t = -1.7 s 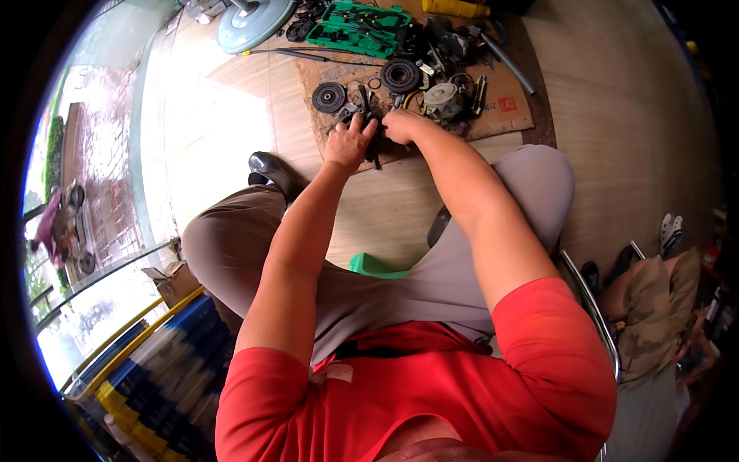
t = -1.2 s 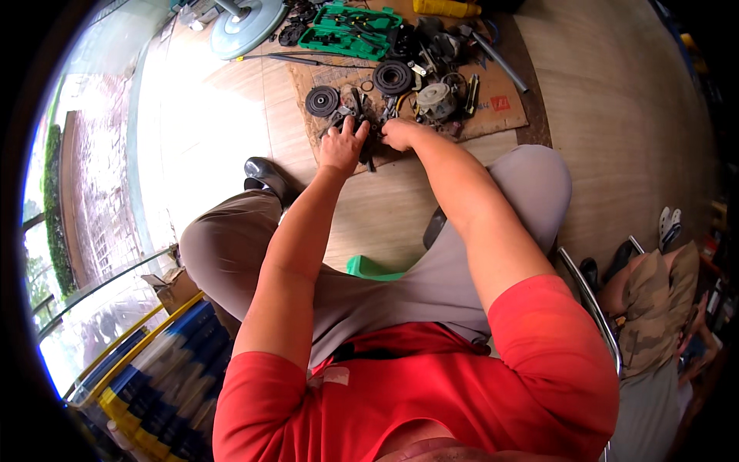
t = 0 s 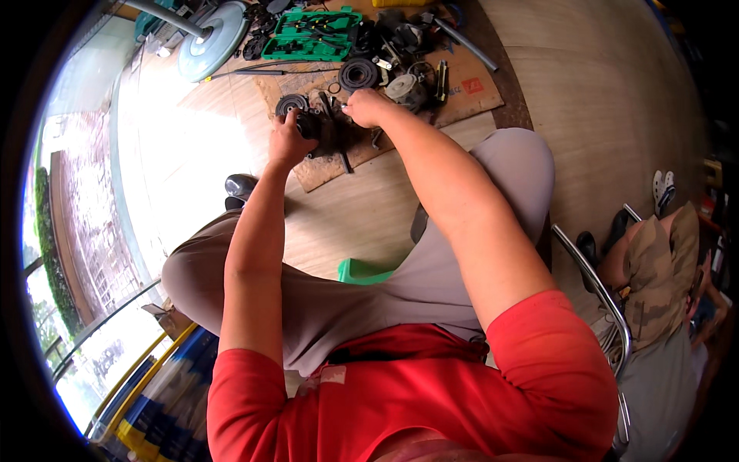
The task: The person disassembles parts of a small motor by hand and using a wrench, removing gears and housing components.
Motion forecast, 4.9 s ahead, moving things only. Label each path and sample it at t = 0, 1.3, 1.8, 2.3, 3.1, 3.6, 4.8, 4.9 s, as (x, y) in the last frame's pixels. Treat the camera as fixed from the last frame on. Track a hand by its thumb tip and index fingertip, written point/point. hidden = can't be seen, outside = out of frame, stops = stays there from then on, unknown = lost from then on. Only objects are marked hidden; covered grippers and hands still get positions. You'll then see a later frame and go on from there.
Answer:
chrome L-shaped socket wrench: (344, 107) hidden hidden hidden hidden (373, 141) (350, 134) (350, 123)
left hand: (313, 141)/(297, 109) (326, 138)/(308, 99) (327, 143)/(314, 104) (328, 144)/(312, 104) (326, 150)/(288, 116) (325, 150)/(286, 121) (324, 154)/(295, 114) (326, 151)/(297, 109)
right hand: (343, 112)/(352, 110) (347, 155)/(355, 141) (353, 158)/(362, 147) (355, 158)/(365, 148) (362, 163)/(373, 152) (374, 153)/(388, 147) (347, 139)/(359, 137) (346, 129)/(359, 127)

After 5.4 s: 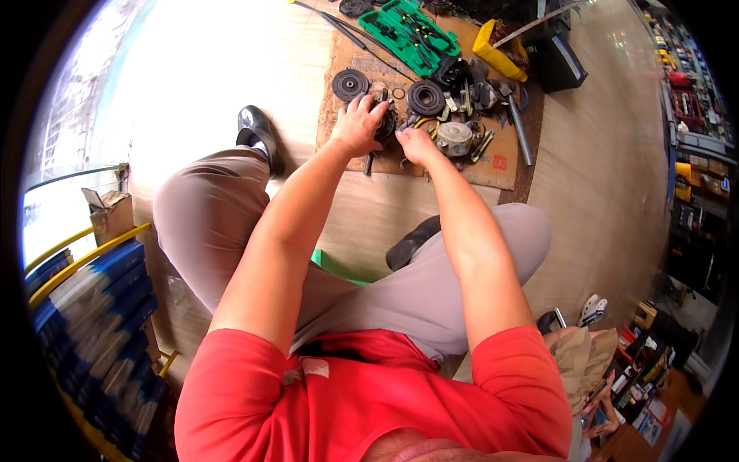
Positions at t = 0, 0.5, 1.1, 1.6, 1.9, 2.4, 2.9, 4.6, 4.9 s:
chrome L-shaped socket wrench: (401, 132) (390, 130) hidden hidden hidden (402, 133) (405, 133) (561, 143) (562, 173)
left hand: (378, 145)/(387, 102) (374, 147)/(376, 97) (374, 146)/(377, 100) (377, 148)/(378, 98) (379, 148)/(378, 100) (381, 149)/(382, 101) (383, 148)/(382, 102) (381, 42)/(396, 0) (368, 58)/(378, 29)
right hand: (397, 132)/(402, 138) (385, 132)/(391, 138) (382, 131)/(387, 138) (389, 130)/(389, 143) (390, 131)/(390, 143) (398, 131)/(397, 141) (400, 132)/(398, 142) (556, 142)/(548, 147) (549, 166)/(556, 170)

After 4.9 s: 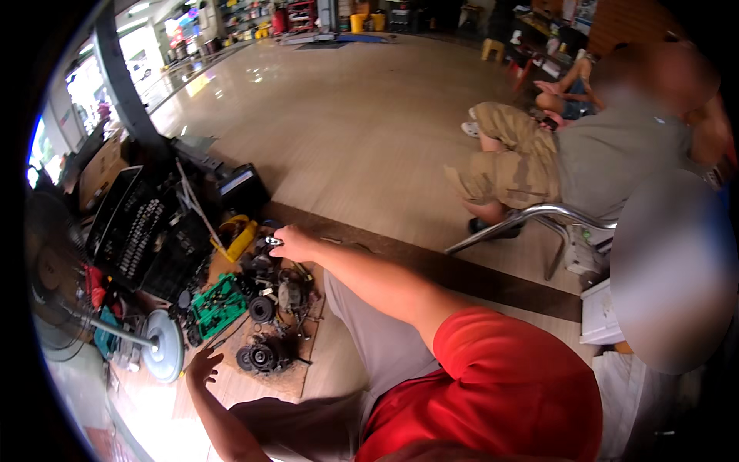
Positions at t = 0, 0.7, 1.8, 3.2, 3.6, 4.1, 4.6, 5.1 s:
chrome L-shaped socket wrench: (275, 241) (225, 256) (299, 286) (293, 269) (291, 274) (283, 295) stops
left hand: (214, 355)/(199, 342) (224, 348)/(205, 331) (239, 330)/(224, 313) (264, 313)/(264, 319) (302, 337)/(299, 339) (289, 325)/(290, 327) (292, 325)/(292, 328) (292, 330)/(292, 334)
right hand: (268, 256)/(274, 245) (238, 272)/(232, 268) (305, 290)/(304, 287) (298, 274)/(296, 271) (294, 277)/(290, 275) (292, 299)/(296, 292) (288, 305)/(287, 300) (289, 300)/(289, 295)

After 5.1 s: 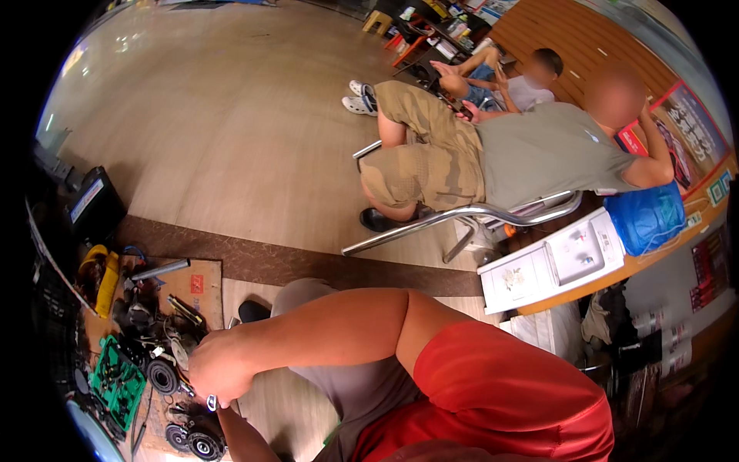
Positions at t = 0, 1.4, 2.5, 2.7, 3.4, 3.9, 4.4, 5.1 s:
chrome L-shaped socket wrench: (212, 402) (192, 416) (181, 454) (175, 458) outside outside (205, 452) (187, 461)
left hand: (205, 383)/(205, 386) (150, 409)/(141, 401) (162, 445)/(154, 431) (161, 451)/(156, 432) (163, 457)/(164, 446) outside (173, 446)/(180, 438) (171, 455)/(162, 441)
right hand: (230, 404)/(222, 393) (206, 418)/(197, 409) (181, 452)/(173, 454) (179, 461)/(173, 460) (192, 460)/outside outside (202, 458)/outside outside

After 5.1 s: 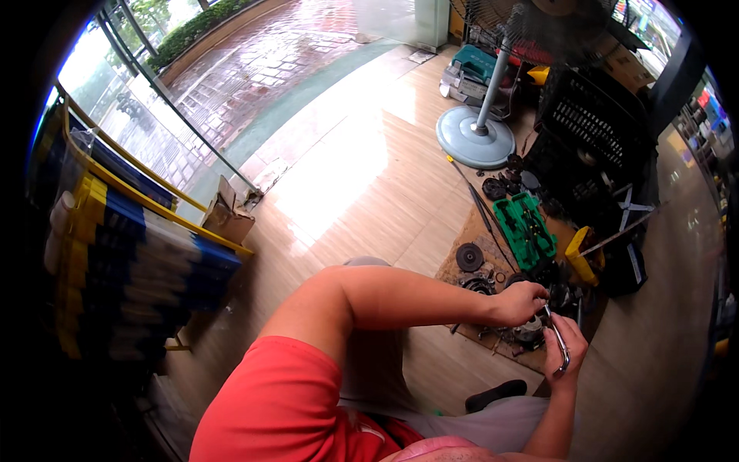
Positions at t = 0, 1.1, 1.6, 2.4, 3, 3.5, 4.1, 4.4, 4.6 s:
chrome L-shaped socket wrench: (559, 340) (565, 339) (566, 339) (575, 320) (564, 312) (535, 301) (512, 304) stops
left hand: (542, 304)/(545, 300) (540, 318)/(549, 313) (542, 314)/(550, 305) (553, 290)/(552, 280) (524, 293)/(528, 291) (525, 293)/(531, 289) (529, 289)/(536, 286) (530, 294)/(541, 296) (526, 301)/(539, 303)
right hand: (551, 332)/(555, 317) (556, 331)/(559, 319) (556, 329)/(559, 314) (565, 298)/(563, 292) (542, 301)/(533, 297) (517, 299)/(512, 301) (499, 298)/(497, 297) (496, 294)/(497, 291) (497, 294)/(497, 289)

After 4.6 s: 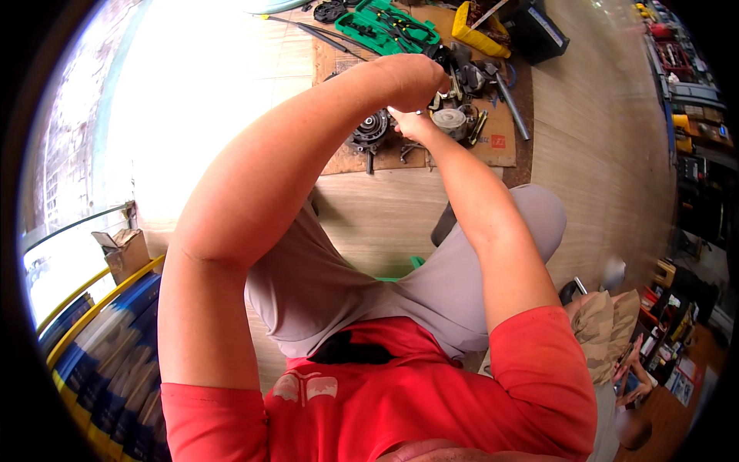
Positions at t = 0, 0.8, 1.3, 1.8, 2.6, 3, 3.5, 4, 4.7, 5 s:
chrome L-shaped socket wrench: (413, 112) (403, 109) (396, 107) (400, 100) (406, 107) (409, 110) (395, 115) (395, 109) (401, 119) (401, 120)
left hand: (421, 99)/(442, 94) (407, 110)/(406, 104) (404, 87)/(407, 72) (400, 73)/(403, 57) (405, 75)/(403, 63) (406, 77)/(400, 65) stops
right hand: (392, 109)/(391, 104) (393, 114)/(393, 104) (402, 107)/(394, 102) (388, 111)/(393, 94) (407, 90)/(397, 91) (411, 97)/(409, 92) (397, 101)/(392, 95) (384, 104)/(397, 114) (385, 134)/(393, 114) (388, 138)/(397, 114)

